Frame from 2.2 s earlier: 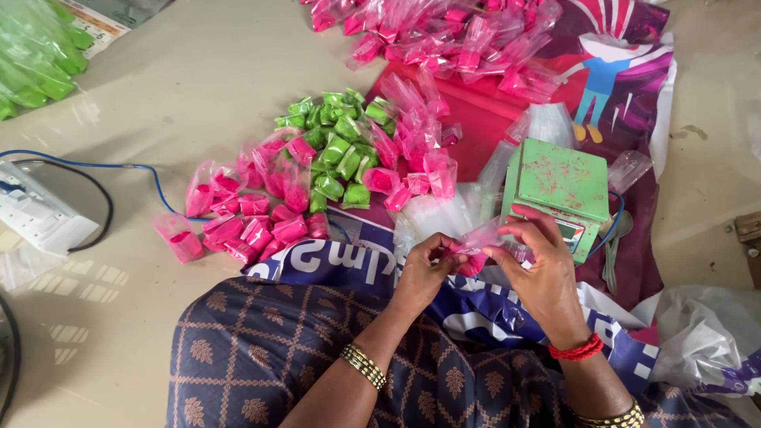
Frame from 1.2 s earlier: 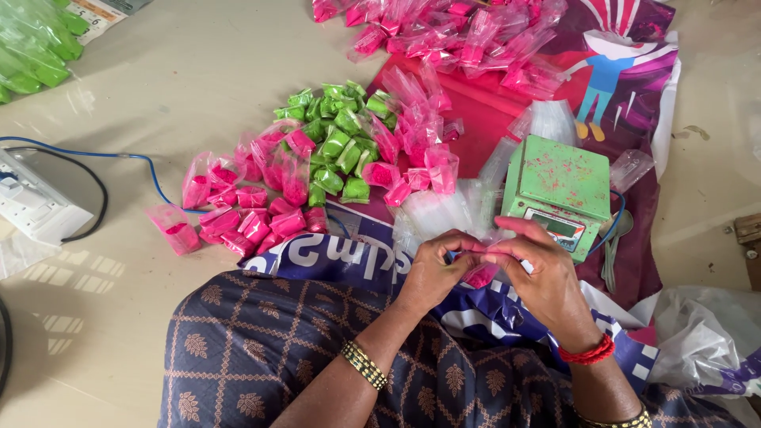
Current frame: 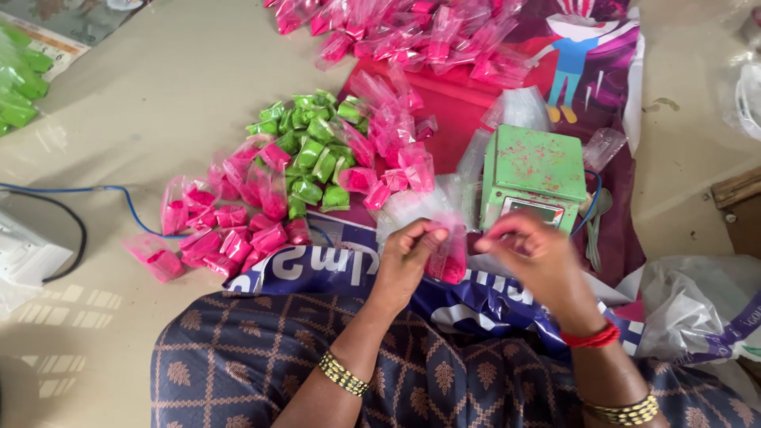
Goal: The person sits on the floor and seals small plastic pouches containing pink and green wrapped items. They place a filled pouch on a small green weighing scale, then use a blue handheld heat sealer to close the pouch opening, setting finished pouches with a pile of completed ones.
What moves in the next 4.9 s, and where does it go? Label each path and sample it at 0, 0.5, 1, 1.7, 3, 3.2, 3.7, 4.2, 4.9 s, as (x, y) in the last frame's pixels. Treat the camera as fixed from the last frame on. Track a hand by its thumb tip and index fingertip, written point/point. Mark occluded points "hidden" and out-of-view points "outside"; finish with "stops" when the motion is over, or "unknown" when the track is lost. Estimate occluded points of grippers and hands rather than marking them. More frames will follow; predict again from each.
clear plastic pouch of pink powder: (448, 254) (444, 249) (456, 259) (459, 271) (446, 248) (449, 250) (445, 249) (437, 238) (447, 246)
left hand: (444, 234)/(450, 237) (441, 231)/(445, 232) (454, 243)/(459, 243) (450, 255)/(458, 255) (437, 226)/(437, 236) (436, 225)/(437, 236) (432, 221)/(435, 232) (415, 212)/(421, 218) (433, 221)/(437, 231)
right hand: (484, 248)/(488, 238) (450, 252)/(454, 245) (482, 252)/(471, 232) (489, 294)/(482, 269) (459, 248)/(467, 235) (462, 248)/(466, 243) (457, 249)/(474, 238) (456, 251)/(462, 241) (463, 244)/(474, 233)

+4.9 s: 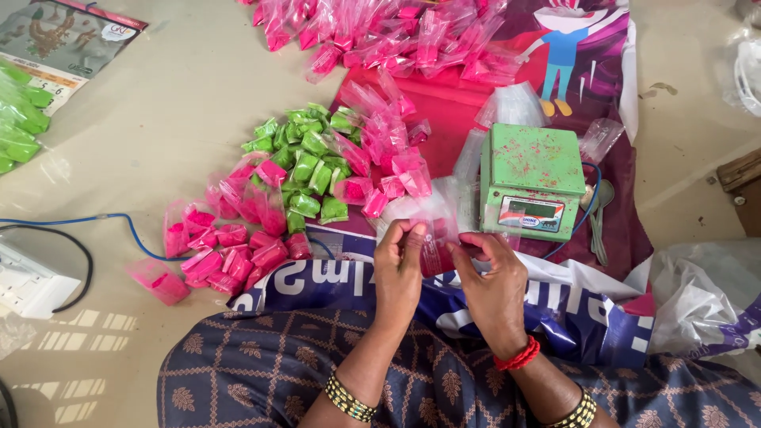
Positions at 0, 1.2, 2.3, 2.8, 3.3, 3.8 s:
left hand: (422, 225)/(426, 236) (413, 222)/(417, 233) (418, 227)/(423, 234) (406, 222)/(410, 223) (422, 229)/(428, 229) (434, 232)/(442, 235)
right hand: (453, 247)/(464, 235) (446, 252)/(447, 248) (443, 254)/(443, 246) (438, 261)/(438, 250) (445, 249)/(445, 237) (457, 246)/(460, 233)

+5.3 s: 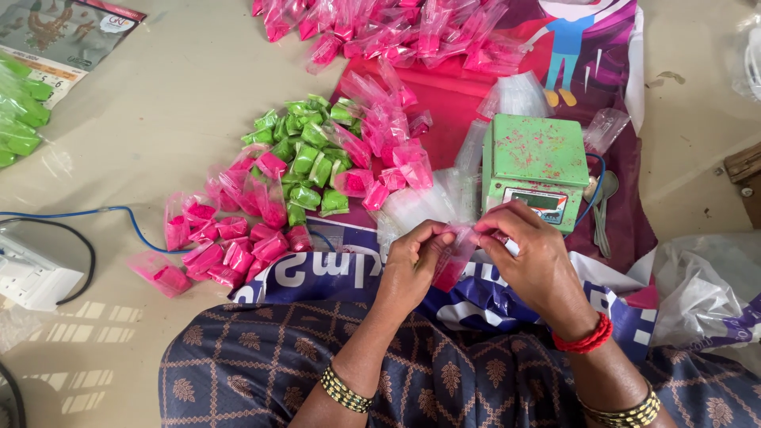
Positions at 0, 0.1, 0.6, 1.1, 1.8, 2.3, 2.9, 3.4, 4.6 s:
clear plastic pouch of pink powder: (452, 260) (452, 260) (454, 263) (454, 262) (447, 251) (442, 248) (436, 249) (444, 253) (469, 244)
left hand: (450, 237)/(454, 239) (450, 237)/(455, 239) (453, 239)/(456, 240) (450, 236)/(454, 238) (436, 226)/(442, 229) (430, 220)/(435, 224) (423, 216)/(429, 219) (436, 223)/(443, 226) (454, 253)/(461, 242)
right hand: (481, 239)/(482, 226) (481, 238)/(481, 224) (478, 243)/(478, 230) (488, 237)/(478, 228) (455, 236)/(470, 222) (452, 240)/(456, 231) (445, 247)/(448, 239) (454, 241)/(455, 233) (471, 232)/(473, 224)

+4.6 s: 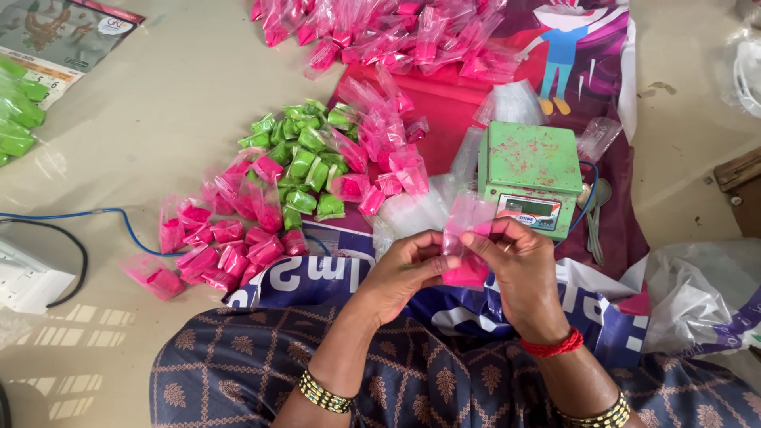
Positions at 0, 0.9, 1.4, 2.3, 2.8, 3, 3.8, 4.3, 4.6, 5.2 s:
clear plastic pouch of pink powder: (467, 250) (457, 263) (459, 274) outside outside outside outside outside outside (492, 380)
left hand: (453, 259)/(459, 247) (447, 252)/(451, 251) (448, 252)/(457, 245) (492, 395)/(506, 381) outside outside outside outside outside (479, 369)/(482, 354)
right hand: (469, 237)/(471, 230) (466, 246)/(463, 236) (473, 250)/(464, 242) (541, 393)/(523, 373) outside outside outside outside outside (503, 375)/(503, 361)

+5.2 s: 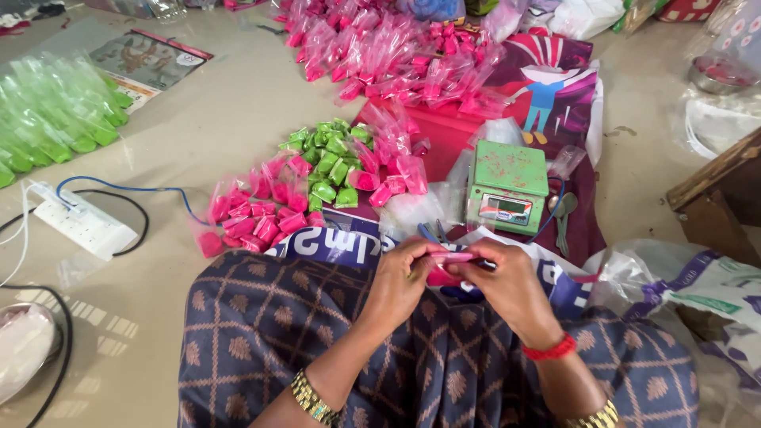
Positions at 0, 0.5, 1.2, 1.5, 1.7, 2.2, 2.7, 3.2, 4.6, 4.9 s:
clear plastic pouch of pink powder: (446, 270) (413, 243) (414, 243) (419, 238) (426, 229) (434, 236) (435, 230) (438, 229) stops
left hand: (437, 256)/(440, 250) (404, 237)/(405, 234) (404, 237)/(407, 234) (409, 228)/(410, 224) (423, 217)/(425, 218) (427, 223)/(430, 223) (425, 219)/(429, 213) (431, 221)/(437, 222) stops
right hand: (454, 268)/(455, 262) (420, 242)/(423, 238) (416, 240)/(422, 238) (423, 239)/(425, 239) (437, 226)/(437, 221) (446, 230)/(442, 224) (445, 223)/(442, 214) stops

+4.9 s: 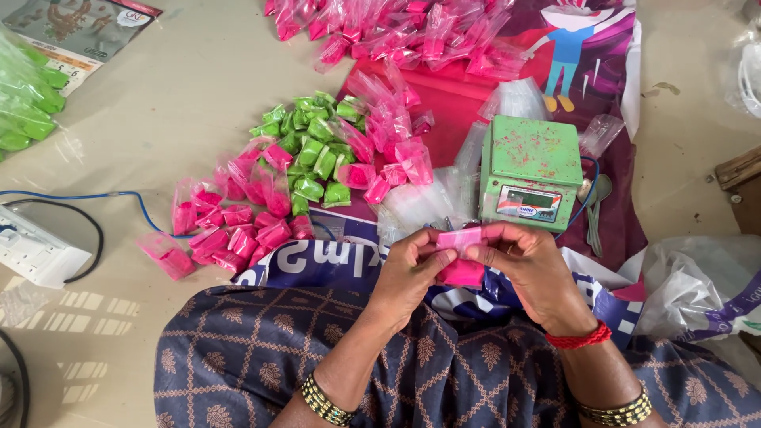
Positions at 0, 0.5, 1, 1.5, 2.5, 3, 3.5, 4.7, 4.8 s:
clear plastic pouch of pink powder: (461, 260) (465, 269) (462, 273) (468, 272) (460, 272) (468, 274) (473, 274) (460, 274) (460, 274)
left hand: (454, 251)/(455, 248) (458, 254)/(458, 256) (452, 254)/(458, 249) (448, 251)/(462, 244) (450, 257)/(458, 240) (457, 260)/(464, 242) (463, 266)/(466, 248) (445, 263)/(455, 247) (445, 263)/(455, 246)
right hand: (475, 253)/(468, 239) (479, 249)/(471, 238) (475, 256)/(468, 246) (485, 257)/(471, 248) (485, 265)/(461, 254) (480, 264)/(477, 246) (477, 257)/(479, 245) (489, 282)/(465, 265) (491, 283)/(465, 267)

